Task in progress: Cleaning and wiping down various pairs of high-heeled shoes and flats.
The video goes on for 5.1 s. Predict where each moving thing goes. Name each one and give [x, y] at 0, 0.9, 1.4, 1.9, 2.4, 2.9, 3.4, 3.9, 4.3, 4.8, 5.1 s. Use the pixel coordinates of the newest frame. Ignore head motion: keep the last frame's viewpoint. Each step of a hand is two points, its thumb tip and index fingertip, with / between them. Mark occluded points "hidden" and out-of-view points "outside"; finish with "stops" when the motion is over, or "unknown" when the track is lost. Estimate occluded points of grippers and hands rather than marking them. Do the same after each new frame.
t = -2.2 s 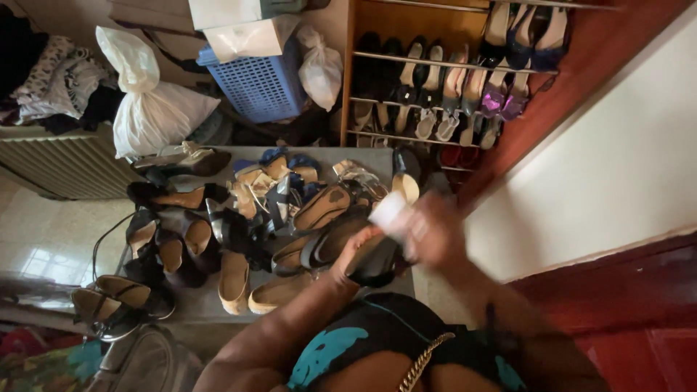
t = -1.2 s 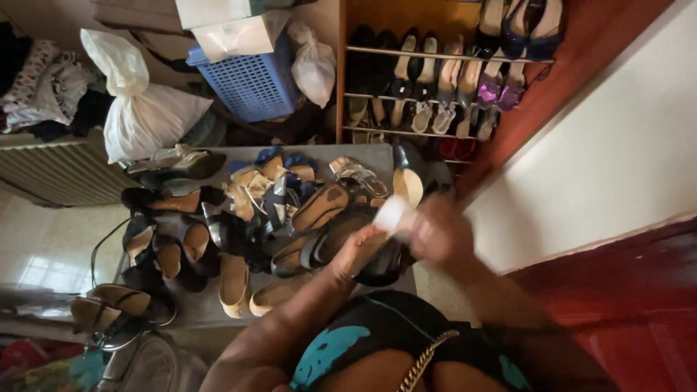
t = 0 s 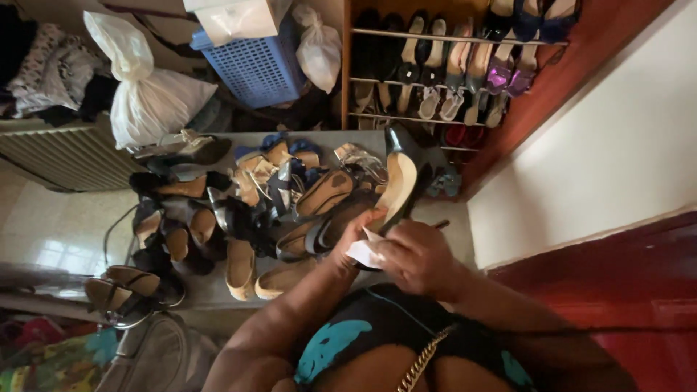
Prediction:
black patent stiletto pump: [397, 196] [396, 215] [393, 192] [387, 184] [404, 199] [405, 206] [412, 203] [411, 201] [408, 182] [394, 178] [392, 174]
white cleaning cloth: [366, 252] [402, 179] [365, 232] [458, 198] [397, 205] [421, 169] [436, 161] [442, 145] [396, 192] [384, 237] [469, 202]
left hand: [377, 221]/[387, 215] [384, 219]/[409, 232] [372, 212]/[385, 209] [368, 195]/[395, 196] [378, 212]/[396, 210] [386, 214]/[402, 214] [391, 214]/[412, 216] [389, 212]/[406, 216] [387, 203]/[403, 209] [378, 190]/[394, 187] [378, 188]/[405, 181]
right hand: [388, 244]/[385, 228] [418, 178]/[426, 171] [376, 234]/[373, 217] [470, 194]/[469, 198] [410, 197]/[415, 195] [428, 165]/[434, 166] [432, 166]/[441, 162] [443, 153]/[444, 151] [401, 211]/[409, 206] [396, 243]/[396, 237] [488, 184]/[484, 189]

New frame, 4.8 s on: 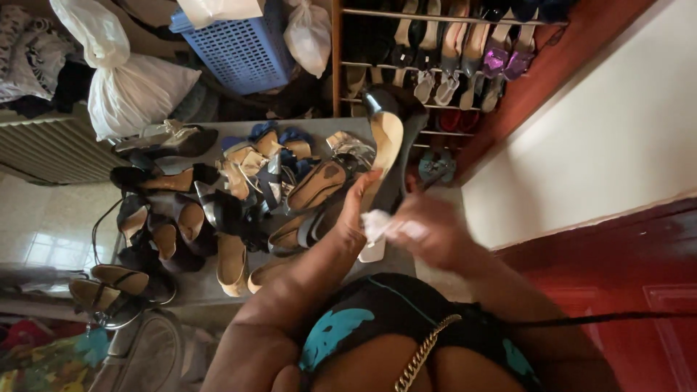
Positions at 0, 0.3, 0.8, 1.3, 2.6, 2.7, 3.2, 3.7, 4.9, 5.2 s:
black patent stiletto pump: [392, 163] [390, 160] [407, 167] [416, 190] [398, 180] [404, 176] [401, 174] [405, 185] [404, 190] [400, 179]
white cleaning cloth: [383, 226] [471, 188] [463, 192] [480, 189] [432, 211] [381, 236] [374, 220] [401, 193] [445, 167] [532, 169]
left hand: [375, 176]/[392, 173] [376, 174]/[404, 167] [393, 189]/[418, 194] [410, 205]/[430, 198] [398, 196]/[396, 170] [401, 201]/[395, 175] [396, 199]/[393, 172] [405, 210]/[406, 182] [402, 200]/[397, 178] [395, 194]/[404, 167]
right hand: [396, 233]/[395, 227] [492, 169]/[487, 174] [463, 181]/[455, 170] [482, 176]/[481, 165] [457, 208]/[449, 188] [393, 233]/[392, 218] [380, 232]/[360, 217] [394, 201]/[388, 181] [445, 161]/[448, 147] [584, 162]/[550, 142]

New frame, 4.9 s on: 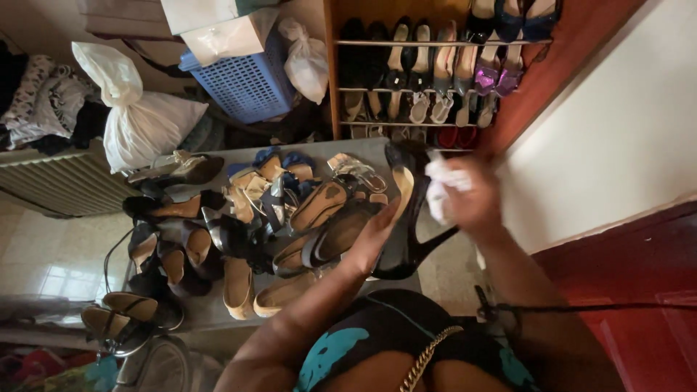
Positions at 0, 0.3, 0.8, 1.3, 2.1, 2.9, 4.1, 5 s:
black patent stiletto pump: [405, 209] [400, 198] [390, 194] [378, 186] [381, 192] [382, 202] [388, 197] [384, 202]
white cleaning cloth: [442, 185] [526, 184] [431, 193] [405, 217] [482, 188] [422, 215] [400, 226] [413, 202]
left hand: [404, 219]/[399, 197] [395, 213]/[404, 186] [394, 212]/[384, 180] [387, 211]/[370, 176] [386, 217]/[365, 180] [393, 218]/[371, 187] [395, 225]/[403, 218] [382, 216]/[388, 197]
right hand: [442, 180]/[444, 166] [575, 177]/[542, 159] [434, 196]/[437, 185] [414, 215]/[416, 204] [502, 174]/[496, 171] [423, 205]/[416, 192] [429, 213]/[425, 211] [413, 200]/[419, 194]

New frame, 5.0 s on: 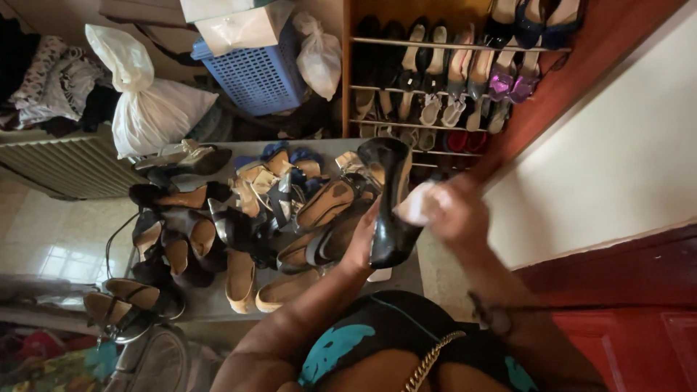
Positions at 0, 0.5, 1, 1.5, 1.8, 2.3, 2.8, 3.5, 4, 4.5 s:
black patent stiletto pump: [391, 201] [402, 206] [401, 203] [380, 198] [382, 201] [391, 206] [389, 204] [397, 210] [401, 214] [399, 203]
white cleaning cloth: [421, 203] [434, 218] [432, 220] [532, 189] [500, 192] [435, 198] [492, 191] [453, 219] [455, 232] [450, 230]
left hand: [388, 215]/[395, 196] [407, 225]/[386, 185] [407, 230]/[383, 187] [387, 217]/[393, 209] [375, 215]/[389, 214] [410, 249]/[406, 226] [383, 224]/[400, 224] [407, 237]/[413, 235] [410, 235]/[414, 199] [395, 239]/[379, 188]
right hand: [422, 201]/[428, 194] [432, 215]/[439, 215] [436, 219]/[440, 217] [554, 172]/[553, 167] [529, 177]/[527, 178] [445, 185]/[448, 181] [520, 169]/[514, 170] [461, 195]/[459, 188] [460, 205]/[456, 203] [454, 201]/[450, 205]

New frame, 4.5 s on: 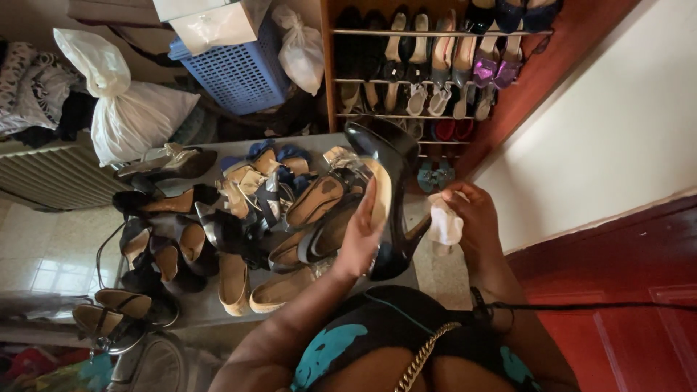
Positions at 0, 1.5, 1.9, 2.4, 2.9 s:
black patent stiletto pump: [390, 196] [385, 198] [376, 192] [376, 192] [391, 190]
white cleaning cloth: [443, 221] [459, 174] [431, 208] [414, 208] [429, 220]
left hand: [387, 233]/[370, 181] [387, 227]/[369, 179] [376, 219]/[369, 173] [378, 210]/[362, 173] [399, 216]/[372, 174]
right hand: [446, 192]/[442, 195] [473, 157]/[460, 145] [444, 199]/[449, 184] [417, 202]/[426, 194] [431, 206]/[425, 193]

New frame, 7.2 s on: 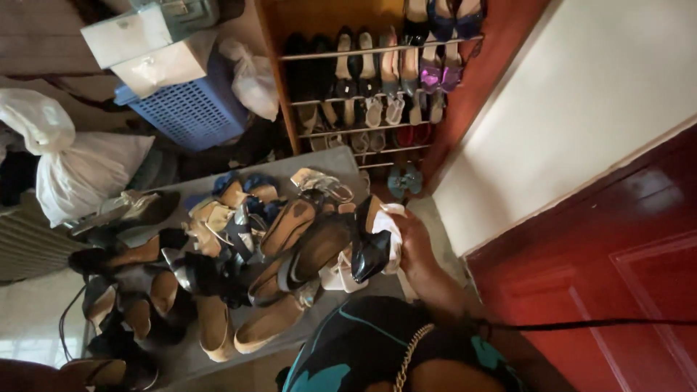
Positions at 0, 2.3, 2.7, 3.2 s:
black patent stiletto pump: [370, 237] [373, 233] [396, 213] [392, 213]
white cleaning cloth: [389, 231] [396, 226] [426, 207] [426, 203]
right hand: [390, 213]/[385, 209] [399, 209]/[388, 205] [433, 185]/[422, 183] [412, 202]/[408, 183]

